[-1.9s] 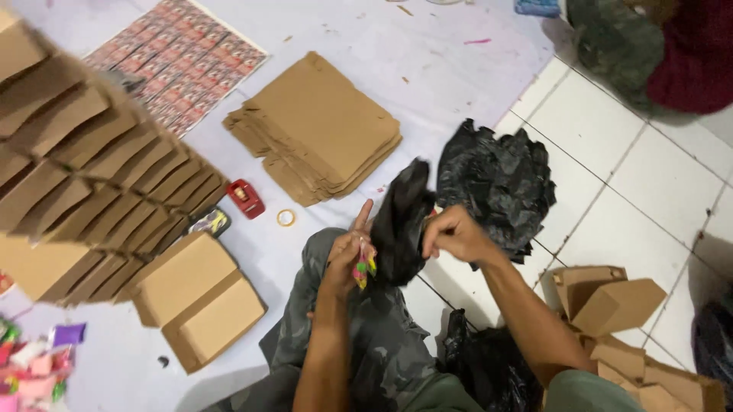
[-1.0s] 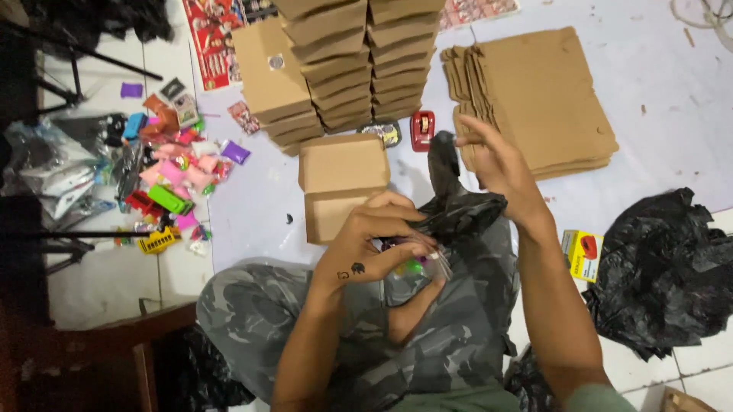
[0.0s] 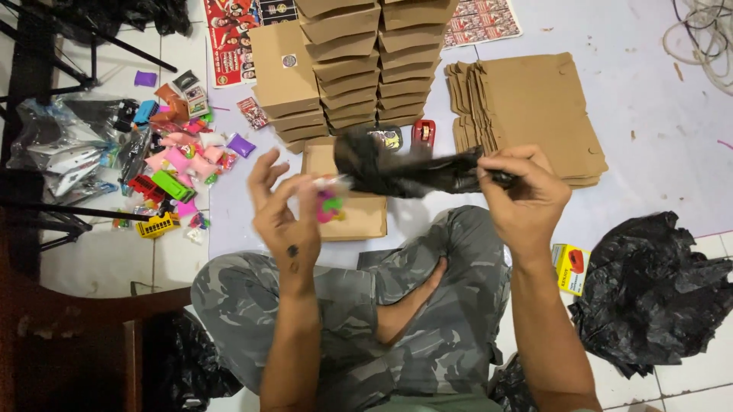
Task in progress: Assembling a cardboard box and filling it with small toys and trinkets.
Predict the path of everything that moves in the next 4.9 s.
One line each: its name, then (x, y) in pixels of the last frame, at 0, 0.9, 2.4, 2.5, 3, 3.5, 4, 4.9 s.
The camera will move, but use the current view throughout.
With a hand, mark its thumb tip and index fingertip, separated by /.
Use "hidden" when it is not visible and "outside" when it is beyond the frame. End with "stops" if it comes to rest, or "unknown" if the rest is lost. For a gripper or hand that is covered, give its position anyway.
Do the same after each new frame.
black plastic bag: (407, 169) (442, 200) (462, 193) (469, 179) (459, 159) (458, 212) (425, 243) (405, 213)
clear packet of colorful small toys: (329, 201) (420, 201) hidden hidden hidden hidden hidden hidden
left hand: (312, 181)/(314, 176) (403, 169)/(411, 169) (455, 223)/(461, 206) (438, 201)/(447, 192) (414, 179)/(410, 166) (441, 203)/(442, 172) (418, 214)/(424, 211) (398, 182)/(391, 170)
right hand: (477, 168)/(481, 161) (483, 208)/(467, 242) (613, 162)/(537, 157) (631, 152)/(552, 137) (598, 160)/(577, 198) (441, 191)/(458, 123) (441, 232)/(418, 203) (425, 195)/(417, 193)

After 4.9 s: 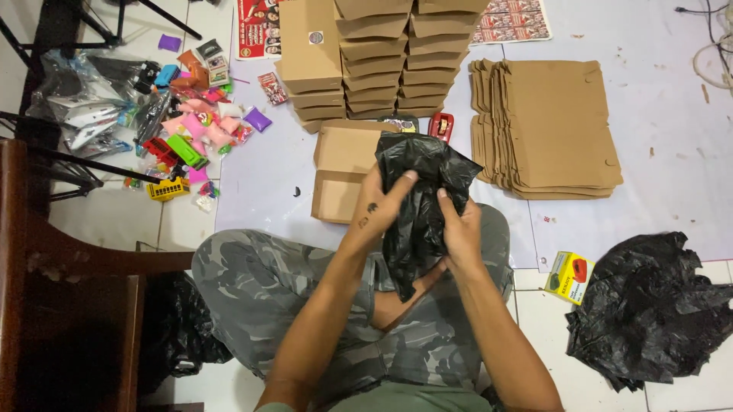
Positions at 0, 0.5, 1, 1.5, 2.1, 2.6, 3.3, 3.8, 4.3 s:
black plastic bag: (419, 204) (428, 198) (426, 202) (428, 208) (417, 181) (379, 182) (352, 198) (352, 194) (364, 179)
brown cardboard box with hinged lid: (345, 172) (345, 172) (345, 172) (345, 172) (345, 172) (345, 172) (359, 170) (365, 177) (367, 175)
left hand: (416, 170)/(410, 158) (413, 180)/(415, 183) (415, 190)/(426, 185) (412, 203)/(407, 156) (410, 186)/(401, 160) (379, 186)/(375, 167) (318, 175)/(305, 162) (327, 176)/(328, 168) (328, 176)/(332, 166)
right hand: (440, 187)/(433, 185) (500, 187)/(458, 168) (468, 170)/(442, 168) (448, 211)/(444, 184) (423, 190)/(438, 171) (391, 200)/(386, 196) (363, 201)/(355, 189) (364, 198)/(363, 191) (387, 186)/(383, 176)

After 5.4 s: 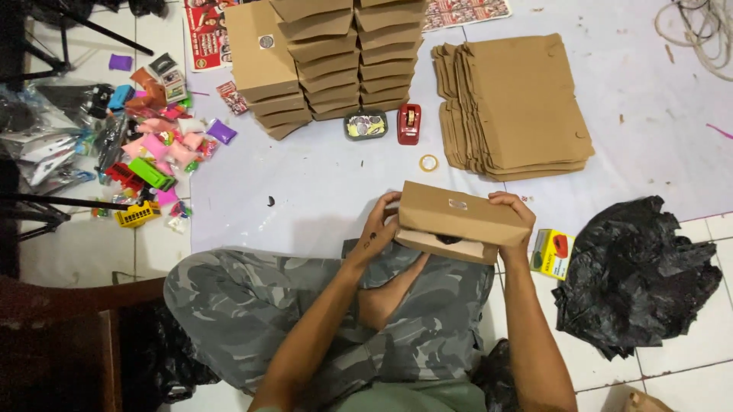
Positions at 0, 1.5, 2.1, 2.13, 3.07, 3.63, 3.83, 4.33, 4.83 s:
brown cardboard box with hinged lid: (458, 222) (463, 236) (519, 230) (522, 232) outside outside outside (531, 215) (519, 102)
left hand: (405, 213)/(404, 189) (402, 226)/(409, 184) (422, 220)/(424, 196) (422, 223)/(426, 204) (488, 384)/(494, 333) outside unknown
right hand: (481, 213)/(493, 203) (489, 267)/(496, 228) (561, 280)/(578, 214) (568, 282)/(581, 216) (565, 354)/(588, 329) outside outside (546, 200)/(596, 181) (510, 137)/(532, 126)

